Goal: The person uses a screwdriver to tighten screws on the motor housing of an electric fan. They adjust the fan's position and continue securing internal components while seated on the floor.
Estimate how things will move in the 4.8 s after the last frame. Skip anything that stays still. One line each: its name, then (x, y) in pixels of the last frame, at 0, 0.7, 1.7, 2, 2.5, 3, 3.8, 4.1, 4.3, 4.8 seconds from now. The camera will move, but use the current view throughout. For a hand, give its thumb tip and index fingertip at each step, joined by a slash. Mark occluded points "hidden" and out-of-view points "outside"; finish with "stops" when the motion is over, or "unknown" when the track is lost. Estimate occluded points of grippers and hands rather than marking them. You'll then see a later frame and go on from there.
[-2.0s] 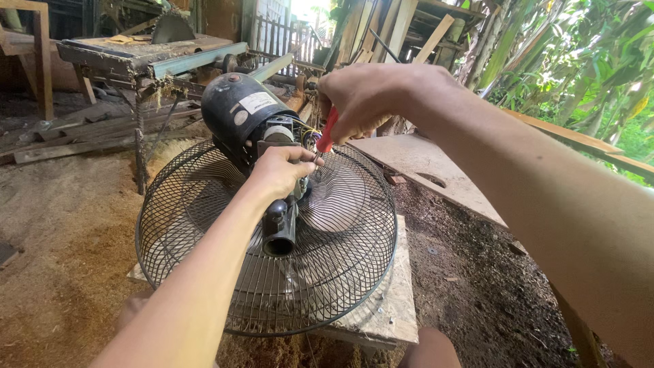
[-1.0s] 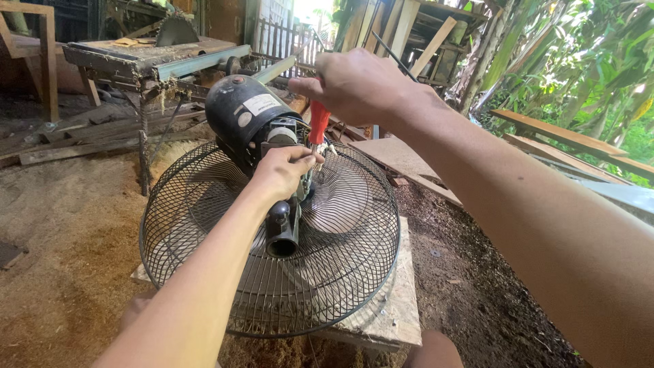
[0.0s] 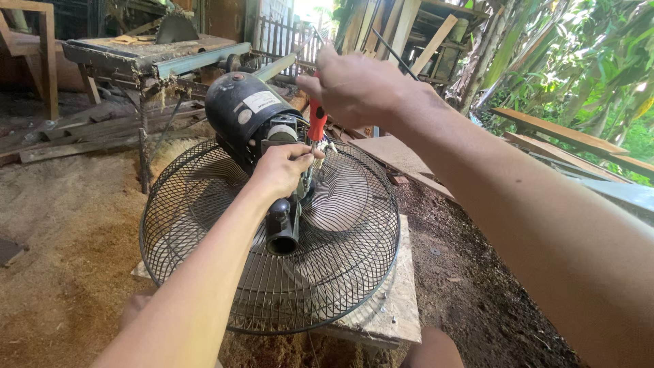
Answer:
red-handled screwdriver: (316, 132) (310, 133) (301, 130) (295, 139) (303, 134) (301, 137) (319, 133) stops
right hand: (302, 80)/(332, 80) (294, 99)/(308, 89) (286, 96)/(302, 93) (273, 92)/(288, 94) (276, 94)/(307, 91) (288, 123)/(301, 123) (304, 93)/(325, 88) (311, 93)/(334, 91) (317, 95)/(342, 93) (312, 94)/(335, 93)

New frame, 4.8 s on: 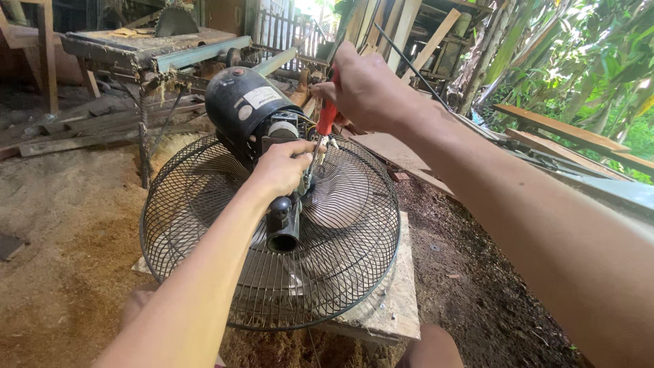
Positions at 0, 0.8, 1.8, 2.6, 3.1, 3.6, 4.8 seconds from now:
left hand: (310, 158)/(322, 152) (309, 156)/(323, 155) (309, 156)/(323, 155) (309, 158)/(321, 158) (309, 160)/(322, 152) (309, 157)/(322, 152) (268, 149)/(288, 137)
right hand: (314, 88)/(337, 86) (302, 92)/(325, 85) (305, 93)/(322, 83) (308, 89)/(307, 75) (315, 93)/(336, 76) (311, 85)/(330, 77) (329, 81)/(344, 69)

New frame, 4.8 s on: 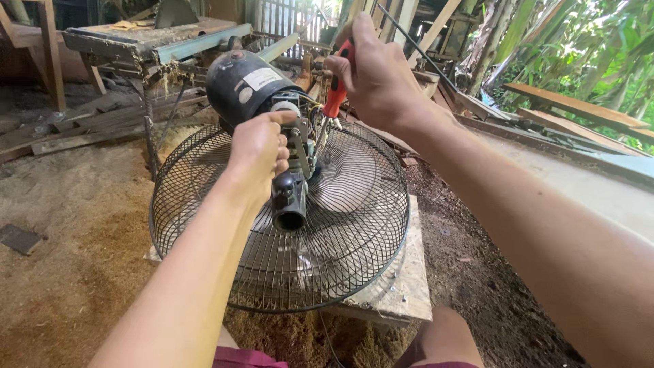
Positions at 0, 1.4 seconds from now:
red-handled screwdriver: (331, 108) (361, 226)
left hand: (273, 133)/(293, 120) (296, 100)/(311, 93)
right hand: (334, 58)/(349, 45) (314, 142)/(308, 159)

